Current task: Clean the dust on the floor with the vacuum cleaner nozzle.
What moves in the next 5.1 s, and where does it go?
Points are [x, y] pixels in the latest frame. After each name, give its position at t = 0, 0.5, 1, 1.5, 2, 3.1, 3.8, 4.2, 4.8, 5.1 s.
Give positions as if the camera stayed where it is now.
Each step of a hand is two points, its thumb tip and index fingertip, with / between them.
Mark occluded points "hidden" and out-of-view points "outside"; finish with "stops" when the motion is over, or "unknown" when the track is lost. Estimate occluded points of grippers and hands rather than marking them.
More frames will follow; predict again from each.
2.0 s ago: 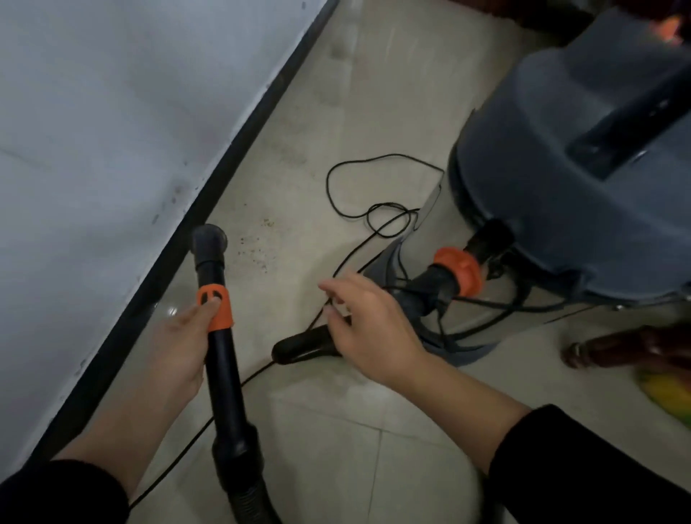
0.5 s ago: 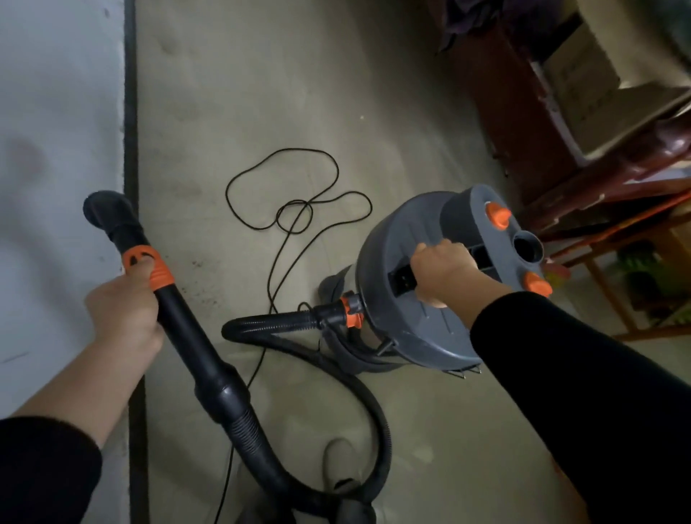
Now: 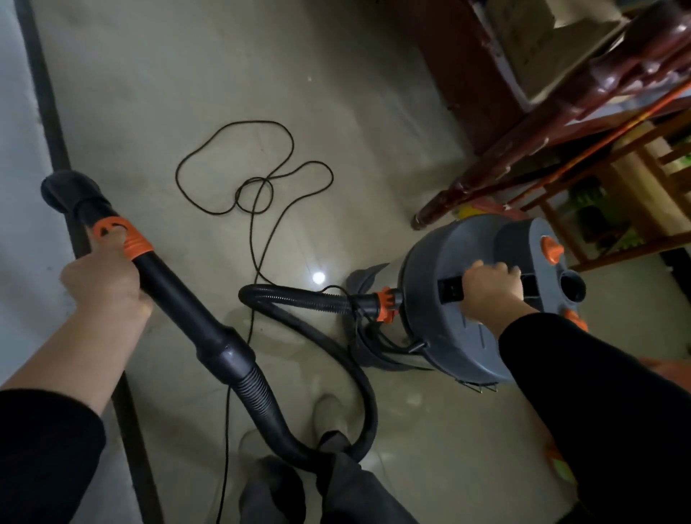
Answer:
black vacuum nozzle wand with orange collar and hose: [160, 279] [224, 252] [265, 252] [259, 283] [258, 298] [261, 291] [238, 296] [227, 305] [209, 318] [200, 324]
gray canister vacuum cleaner: [464, 303] [511, 314] [446, 307] [446, 307] [446, 307] [446, 307] hidden hidden hidden hidden
left hand: [113, 220]/[109, 239] [207, 215]/[196, 218] [237, 215]/[248, 231] [238, 274]/[244, 280] [243, 290]/[246, 292] [248, 281]/[247, 286] [220, 288]/[222, 292] [208, 299]/[210, 302] [189, 314]/[193, 319] [178, 321]/[182, 326]
right hand: [472, 298]/[483, 273] [498, 283]/[514, 260] [277, 312]/[290, 297] [293, 297]/[294, 288] [283, 316]/[285, 309] [263, 302]/[257, 285] [243, 309]/[237, 299] [234, 317]/[229, 308] [219, 328]/[213, 321] [211, 334]/[204, 327]

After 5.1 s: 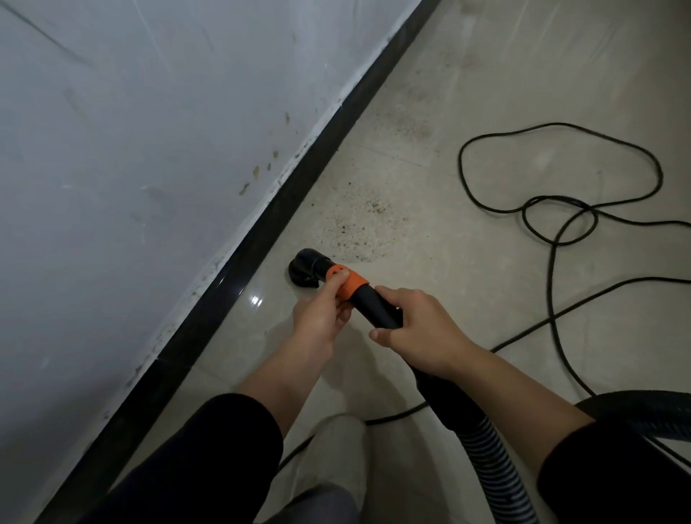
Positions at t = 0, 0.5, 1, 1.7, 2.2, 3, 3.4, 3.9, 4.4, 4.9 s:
black vacuum nozzle wand with orange collar and hose: [368, 300] [338, 294] [339, 304] [353, 338] [389, 313] [497, 281] [514, 278] [496, 272] [465, 272] [443, 276]
left hand: [346, 272]/[343, 285] [317, 268]/[314, 280] [315, 279]/[314, 292] [324, 319]/[324, 331] [365, 288]/[364, 296] [473, 254]/[474, 271] [503, 249]/[495, 263] [490, 244]/[481, 260] [456, 244]/[450, 259] [433, 249]/[428, 265]
right hand: [372, 328]/[372, 310] [342, 321]/[341, 307] [348, 331]/[343, 304] [377, 366]/[346, 335] [407, 341]/[392, 312] [518, 307]/[500, 293] [526, 304]/[516, 290] [499, 299]/[496, 281] [465, 298]/[462, 276] [442, 304]/[439, 282]

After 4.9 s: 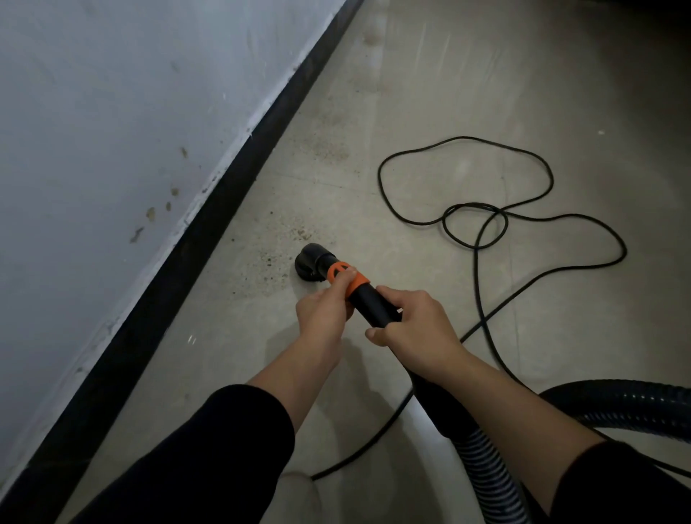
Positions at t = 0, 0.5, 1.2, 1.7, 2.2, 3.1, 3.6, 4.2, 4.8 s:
black vacuum nozzle wand with orange collar and hose: [367, 300] [337, 304] [302, 315] [274, 316] [257, 314] [288, 307] [307, 307] [343, 292] [384, 281]
left hand: [355, 272]/[352, 290] [325, 278]/[320, 297] [288, 286]/[289, 312] [260, 287]/[263, 308] [243, 286]/[246, 306] [275, 279]/[276, 294] [295, 280]/[296, 293] [331, 264]/[332, 280] [373, 256]/[374, 269]
right hand: [368, 331]/[363, 307] [337, 335]/[329, 307] [305, 350]/[298, 327] [279, 348]/[269, 323] [261, 344]/[253, 322] [291, 332]/[281, 295] [313, 333]/[303, 295] [347, 316]/[338, 276] [384, 305]/[382, 265]

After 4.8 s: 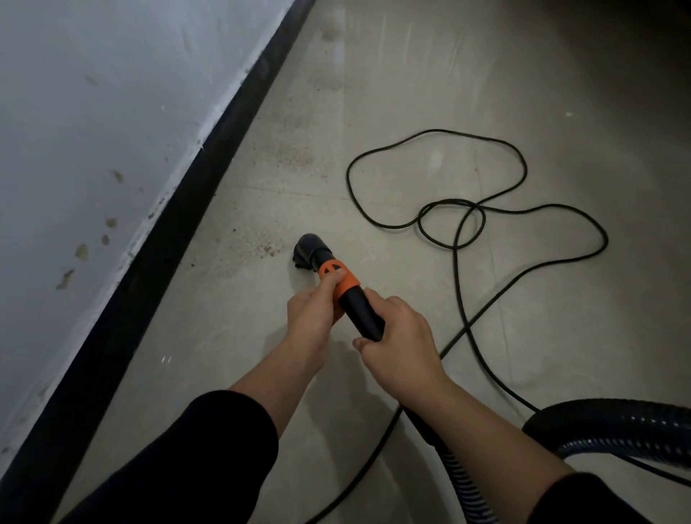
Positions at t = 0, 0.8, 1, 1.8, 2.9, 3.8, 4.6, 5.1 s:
black vacuum nozzle wand with orange collar and hose: [356, 303] [382, 278] [391, 272] [341, 276] [277, 300] [236, 301] [235, 295] [270, 289]
left hand: [343, 274]/[345, 288] [373, 249]/[373, 263] [382, 244]/[380, 259] [331, 248]/[331, 265] [267, 272]/[265, 290] [226, 274]/[224, 291] [224, 269]/[225, 277] [258, 264]/[258, 271]
right hand: [358, 331]/[352, 286] [380, 301]/[383, 258] [388, 295]/[390, 254] [335, 303]/[333, 274] [273, 333]/[272, 298] [235, 334]/[223, 301] [239, 323]/[229, 276] [278, 318]/[263, 273]

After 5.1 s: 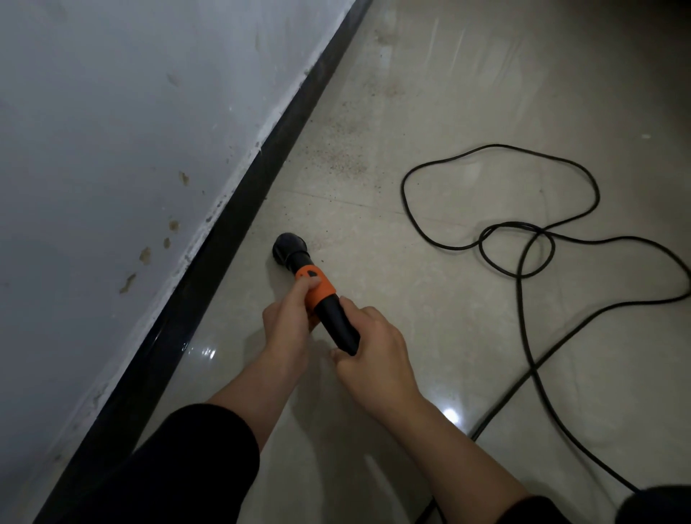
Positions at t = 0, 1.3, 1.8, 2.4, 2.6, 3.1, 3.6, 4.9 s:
black vacuum nozzle wand with orange collar and hose: [330, 311] [366, 329] [441, 313] [462, 292] [456, 273] [435, 244] [427, 260] [370, 269]
left hand: [318, 282]/[316, 288] [351, 297]/[345, 306] [429, 279]/[423, 287] [454, 260]/[447, 271] [448, 245]/[439, 256] [428, 218]/[422, 228] [419, 232]/[409, 242] [357, 241]/[347, 253]
right hand: [339, 345]/[327, 294] [376, 365]/[363, 323] [453, 349]/[439, 312] [459, 324]/[457, 282] [452, 301]/[455, 261] [433, 265]/[434, 253] [430, 280]/[435, 273] [375, 297]/[379, 290]

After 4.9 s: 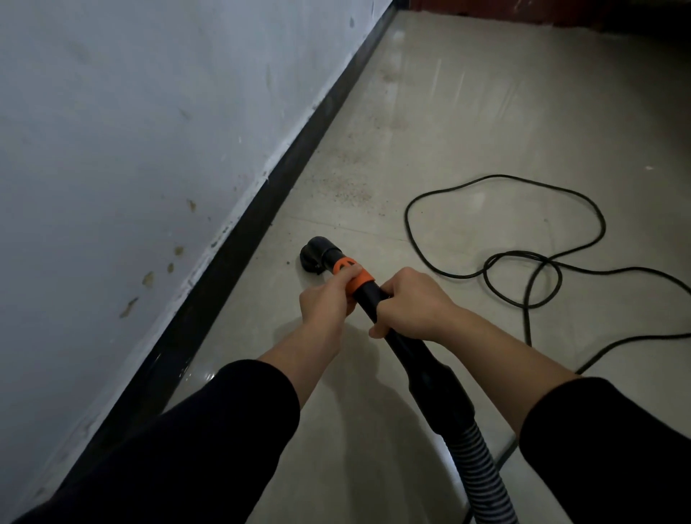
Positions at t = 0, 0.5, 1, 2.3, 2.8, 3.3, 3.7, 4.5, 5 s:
black vacuum nozzle wand with orange collar and hose: [371, 297] [348, 294] [318, 294] [351, 266] [390, 261] [423, 249] [461, 241] [455, 229] [440, 226]
left hand: [360, 268]/[349, 281] [334, 268]/[326, 281] [305, 269]/[298, 281] [334, 247]/[330, 251] [374, 239]/[367, 252] [405, 229]/[401, 244] [445, 217]/[434, 234] [443, 206]/[437, 215] [427, 205]/[423, 213]
right hand: [376, 326]/[380, 319] [350, 326]/[353, 315] [320, 323]/[321, 312] [363, 286]/[365, 276] [401, 276]/[399, 269] [430, 265]/[431, 257] [467, 258]/[468, 251] [456, 244]/[459, 235] [441, 241]/[444, 232]

